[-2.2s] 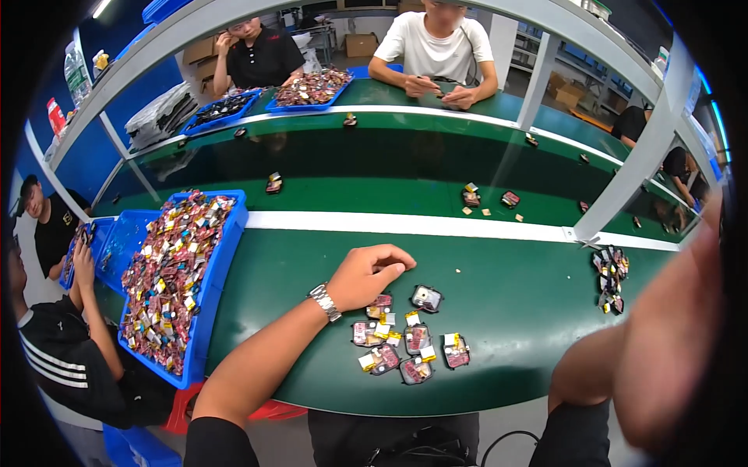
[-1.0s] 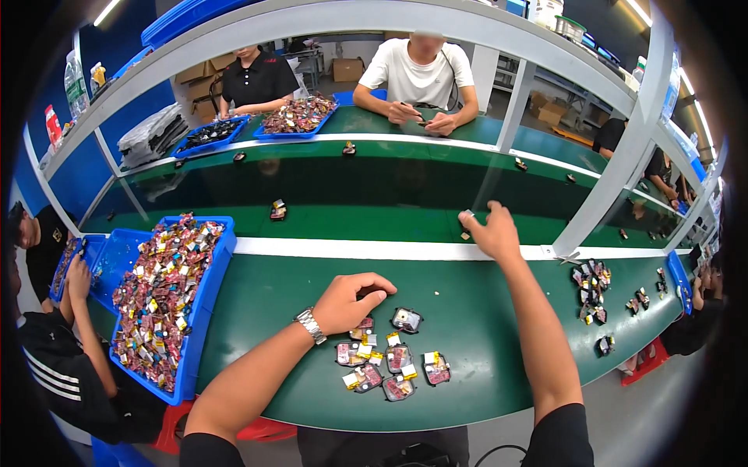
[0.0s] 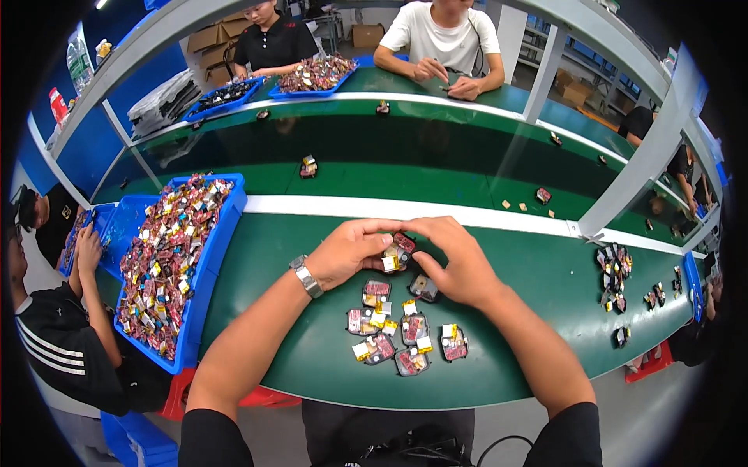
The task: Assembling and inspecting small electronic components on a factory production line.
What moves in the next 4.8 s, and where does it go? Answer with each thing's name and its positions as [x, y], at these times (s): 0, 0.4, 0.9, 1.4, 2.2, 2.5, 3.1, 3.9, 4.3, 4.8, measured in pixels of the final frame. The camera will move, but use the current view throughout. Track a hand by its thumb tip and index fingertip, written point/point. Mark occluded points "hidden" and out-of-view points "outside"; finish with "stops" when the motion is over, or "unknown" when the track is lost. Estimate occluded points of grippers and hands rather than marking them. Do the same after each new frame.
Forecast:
black case with red circuit board: [397, 252] [409, 246] [402, 243] [406, 247] stops
left hand: [393, 241]/[407, 234] [400, 243]/[408, 229] [394, 245]/[402, 230] [395, 258]/[405, 234] [393, 251]/[403, 235] stops
right hand: [418, 259]/[410, 226] [412, 252]/[411, 233] [415, 257]/[412, 249] [408, 258]/[407, 251] [407, 259]/[404, 250] [407, 260]/[401, 248] [403, 258]/[399, 248] [400, 259]/[397, 248] [405, 258]/[404, 247] [409, 258]/[406, 246]

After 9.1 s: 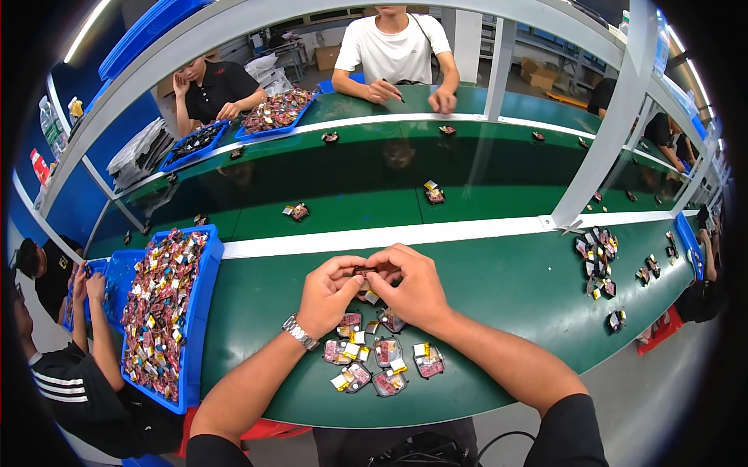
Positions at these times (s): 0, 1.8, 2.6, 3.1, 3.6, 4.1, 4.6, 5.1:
black case with red circuit board: [366, 279] [450, 220] stops
black case with red circuit board: [434, 194] [393, 233] [350, 276] [351, 281] [354, 282] [354, 289] [355, 291] [356, 278]
right hand: [371, 274]/[371, 264] [391, 242]/[398, 222] [374, 275]/[372, 261] [378, 277]/[373, 270] [379, 286]/[375, 279] [376, 278]/[372, 271] [373, 285]/[374, 281] [374, 282]/[370, 275]

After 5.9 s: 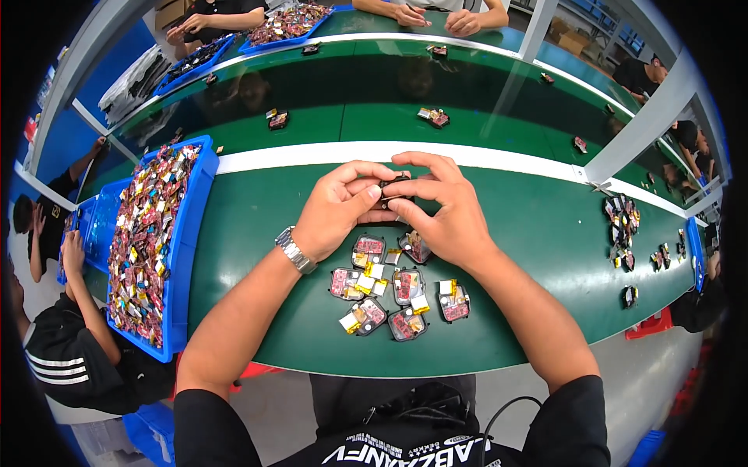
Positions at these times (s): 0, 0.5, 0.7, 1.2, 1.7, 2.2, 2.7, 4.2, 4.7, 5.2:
black case with red circuit board: [394, 190] [426, 192] [439, 194] [405, 182] [384, 187] [381, 188] [405, 198] [413, 185] [442, 189] [435, 182]

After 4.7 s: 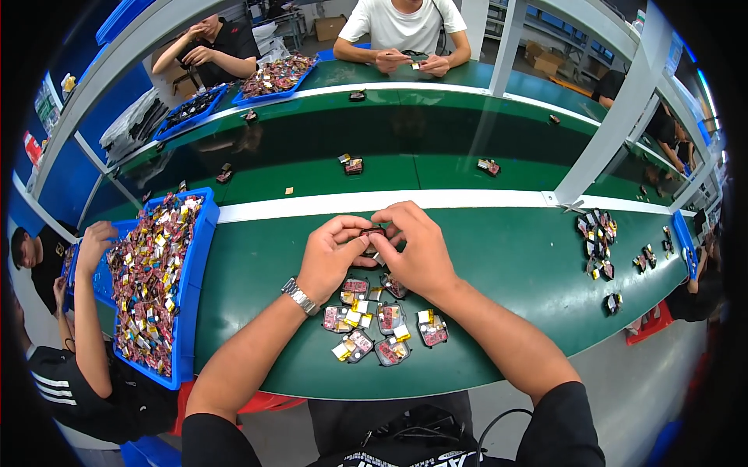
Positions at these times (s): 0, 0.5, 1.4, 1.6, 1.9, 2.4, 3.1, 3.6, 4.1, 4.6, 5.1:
black case with red circuit board: [374, 242] [374, 237] [428, 228] [433, 229] [434, 186] [480, 159] stops
black case with red circuit board: [490, 167] [490, 167] [490, 167] [490, 167] [490, 167] [523, 167] [374, 253] [361, 238] [370, 237] stops
left hand: [365, 239]/[368, 225] [366, 243]/[370, 223] [358, 241]/[361, 221] [363, 242]/[367, 222] [364, 239]/[361, 207] [370, 243]/[378, 227] [352, 221]/[376, 228] [360, 231]/[372, 217] [369, 245]/[378, 221] [368, 245]/[375, 223] [361, 239]/[373, 223]
right hand: [376, 240]/[378, 227] [379, 248]/[379, 237] [372, 248]/[376, 240] [375, 237]/[382, 230] [406, 183]/[414, 177] [522, 168]/[533, 159] [396, 250]/[375, 208] [386, 244]/[380, 232] [384, 246]/[382, 240] [381, 250]/[379, 243] [378, 249]/[374, 239]

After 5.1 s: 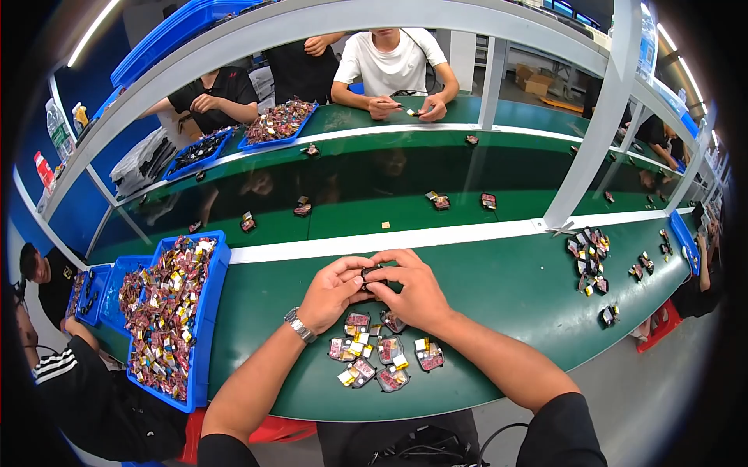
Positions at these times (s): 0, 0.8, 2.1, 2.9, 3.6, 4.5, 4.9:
black case with red circuit board: [370, 277] [373, 273] [373, 281] [436, 208] stops
black case with red circuit board: [439, 201] [439, 201] [439, 201] [439, 201] [490, 199] [350, 283] [358, 278]
left hand: [361, 278]/[371, 262] [356, 276]/[365, 263] [366, 277]/[370, 266] [358, 274]/[362, 259] outside [364, 273]/[378, 260] [365, 274]/[373, 261]
right hand: [376, 286]/[372, 277] [375, 285]/[369, 277] [376, 274]/[377, 263] [431, 201]/[436, 198] [494, 201]/[506, 191] [382, 285]/[374, 273] [385, 288]/[381, 280]

